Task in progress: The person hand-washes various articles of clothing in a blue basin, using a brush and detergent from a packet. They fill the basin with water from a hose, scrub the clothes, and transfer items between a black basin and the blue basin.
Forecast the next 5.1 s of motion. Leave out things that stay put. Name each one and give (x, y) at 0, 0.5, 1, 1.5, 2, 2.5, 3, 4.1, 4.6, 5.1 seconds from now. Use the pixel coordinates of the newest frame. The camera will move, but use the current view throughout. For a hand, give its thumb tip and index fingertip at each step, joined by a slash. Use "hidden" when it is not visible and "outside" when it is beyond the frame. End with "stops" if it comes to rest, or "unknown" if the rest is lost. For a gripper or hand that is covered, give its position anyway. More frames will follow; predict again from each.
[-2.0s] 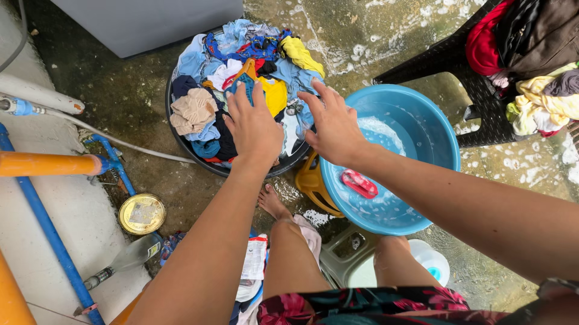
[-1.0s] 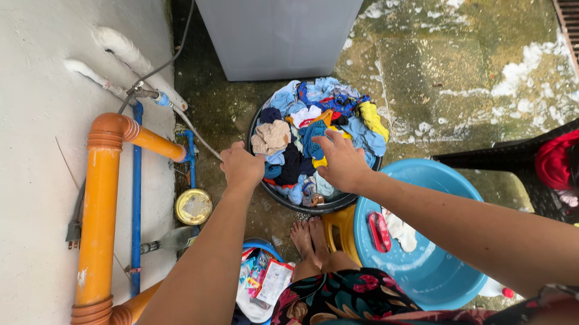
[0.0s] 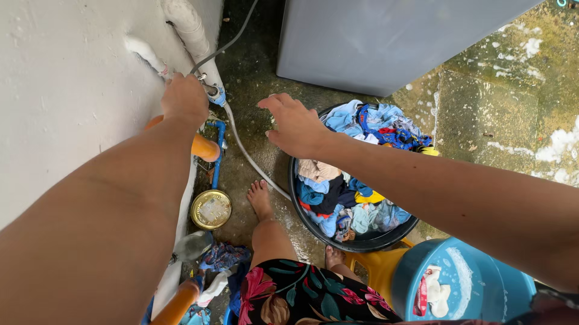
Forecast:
metal tap handle: (185, 81) (194, 90) (193, 88) (206, 100) (206, 100) hidden hidden hidden hidden hidden
left hand: (200, 99)/(190, 89) (209, 102)/(195, 94) (202, 80)/(212, 93) (241, 125)/(247, 148) (371, 211)/(367, 222) (440, 281)/(434, 287) outside (395, 288)/(389, 286) (348, 276)/(347, 274) (338, 257)/(336, 257)
right hand: (273, 137)/(264, 106) (272, 141)/(265, 113) (284, 136)/(280, 110) (334, 177)/(337, 155) (399, 290)/(399, 270) outside outside outside outside (344, 318)/(350, 299)

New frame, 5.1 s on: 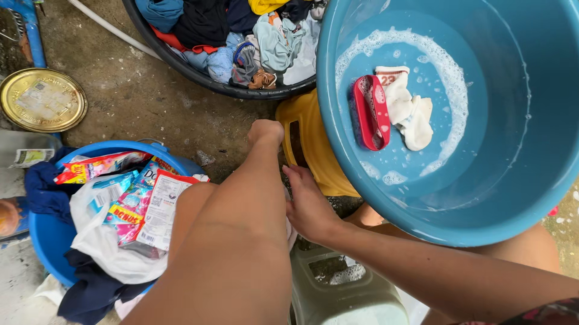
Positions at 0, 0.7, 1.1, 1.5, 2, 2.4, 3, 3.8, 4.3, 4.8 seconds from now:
white hose with blue connector: (113, 30) (113, 30) (113, 30) (113, 30) (173, 63) (232, 96) (177, 104) (144, 122) (137, 124) (150, 116)
yellow plastic stool: (309, 144) (333, 162) (340, 162) (321, 150) (321, 150) (321, 150) (321, 150) (324, 165) (345, 159) (337, 172)
left hand: (272, 128)/(272, 134) (290, 122)/(284, 124) (285, 136)/(280, 130) (288, 108)/(286, 106) (273, 108)/(273, 94) (270, 108)/(270, 92) (241, 122)/(243, 118) (238, 140)/(237, 128) (239, 141)/(235, 131) (250, 131)/(247, 123)
right hand: (282, 201)/(285, 165) (296, 212)/(290, 186) (326, 219)/(326, 210) (299, 222)/(292, 208) (292, 184)/(286, 152) (292, 176)/(290, 145) (290, 180)/(290, 151) (310, 222)/(304, 203) (322, 221)/(322, 217) (331, 233)/(329, 228)

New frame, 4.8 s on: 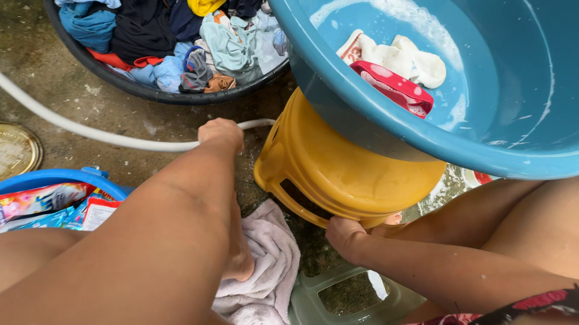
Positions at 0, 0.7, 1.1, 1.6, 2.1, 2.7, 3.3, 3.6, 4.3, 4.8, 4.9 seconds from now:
blue plastic wash basin: (434, 72) (434, 72) (434, 72) (533, 15) (495, 151) stops
white hose with blue connector: (118, 140) (65, 145) outside outside (27, 38) (15, 48) (16, 64) (41, 58) (76, 45) (66, 62) (79, 57)
yellow plastic stool: (339, 172) (328, 171) outside stops
white sock with red number: (396, 59) (396, 59) (396, 59) (396, 59) (396, 59) (396, 59) (396, 59) (343, 117) (355, 117) (380, 94) (355, 122)
left hand: (233, 140)/(229, 134) (196, 136)/(183, 146) (39, 65)/(19, 59) outside (248, 33)/(207, 33) (291, 91)/(232, 62) (436, 3)/(326, 13) (412, 22)/outside (440, 82)/(404, 61) (429, 71)/(388, 58) (432, 70)/(393, 56)
right hand: (347, 240)/(344, 235) (282, 237)/(276, 226) (234, 139)/(213, 126) (302, 161)/(283, 123) (385, 175)/(341, 186) (369, 1)/(364, 26) (378, 8)/outside (354, 113)/(364, 70) (374, 147)/(366, 123) (355, 140)/(353, 100) (375, 167)/(345, 133)

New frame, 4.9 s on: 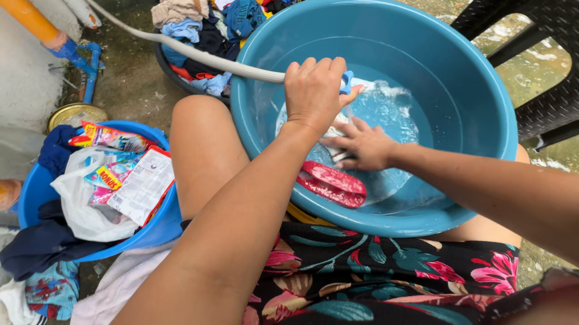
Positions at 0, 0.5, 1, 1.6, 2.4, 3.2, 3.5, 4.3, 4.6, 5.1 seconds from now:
blue plastic wash basin: (374, 117) (374, 117) (374, 117) (374, 117) (374, 117) (360, 120) (382, 117) outside outside (487, 35)
white hose with blue connector: (199, 56) (197, 53) (176, 54) (187, 87) (170, 88) (233, 19) (211, 37) (195, 40) stops
red scrub brush with purple bristles: (332, 184) (332, 184) (332, 184) (332, 184) (313, 177) (567, 101) outside outside outside outside
white sock with red number: (337, 140) (353, 129) (357, 94) (103, 67) (127, 155) stops
left hand: (360, 89)/(337, 76) (365, 91)/(344, 76) (352, 98)/(329, 84) (296, 74)/(284, 52) (334, 95)/(304, 80) outside outside (371, 11)/outside (369, 16)/outside (372, 27)/(348, 0)
right hand: (344, 169)/(328, 144) (345, 103)/(343, 111) (359, 72)/(353, 79) (99, 46)/(97, 44) (323, 186)/(317, 173) (473, 123)/(541, 69) (507, 105)/(528, 92) outside outside outside

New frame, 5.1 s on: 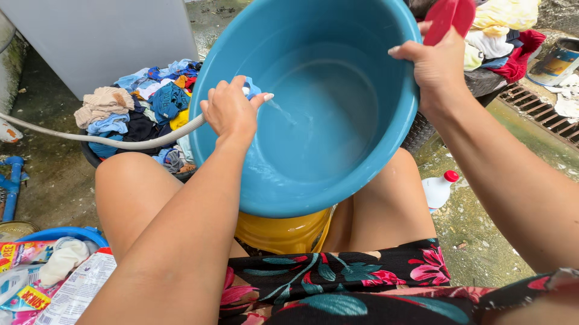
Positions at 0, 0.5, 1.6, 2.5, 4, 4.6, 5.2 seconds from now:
blue plastic wash basin: (306, 104) (294, 140) (302, 174) stops
white hose with blue connector: (127, 145) (135, 135) (131, 136) (141, 105) (158, 123) (202, 116) (185, 124)
red scrub brush with purple bristles: (450, 18) (435, 115) (295, 205) (302, 171) (65, 289) stops
left hand: (268, 99)/(244, 86) (278, 143)/(261, 125) (284, 163)/(272, 149) (266, 177)/(265, 166) (290, 167)/(258, 168) (317, 206)/(303, 189) (285, 187)/(278, 176)
right hand: (392, 51)/(407, 32) (390, 136)/(408, 124) (316, 237)/(281, 225) (298, 171)/(302, 155) (263, 160)/(260, 157) (268, 159)/(269, 155) (267, 158)/(263, 157)

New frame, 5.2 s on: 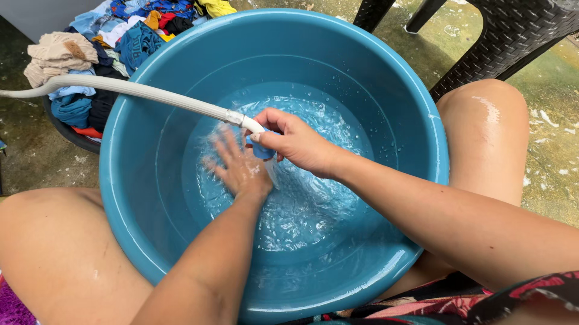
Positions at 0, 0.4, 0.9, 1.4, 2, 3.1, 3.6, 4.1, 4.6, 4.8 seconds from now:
white hose with blue connector: (136, 89) (103, 77) (82, 60) (74, 62) outside (184, 85) (23, 100) (54, 98) (73, 79) (82, 58)
dark navy garment: outside outside outside outside outside (11, 56) (114, 55) (163, 83) (183, 95) (192, 119)
left hand: (282, 163)/(274, 147) (323, 181)/(304, 166) (224, 144)/(215, 145) (70, 99)/(68, 93) outside outside (120, 39)/(89, 17) (232, 107)/(192, 64) (196, 90)/(182, 89) (158, 82)/(156, 83)
right hand: (256, 138)/(251, 135) (241, 126)/(246, 132) (234, 138)/(241, 137) (174, 105)/(181, 108) (60, 149)/(83, 142) (226, 111)/(237, 112) (243, 93)/(249, 96) (237, 95)/(241, 97) (261, 111)/(258, 105) (281, 130)/(277, 120)

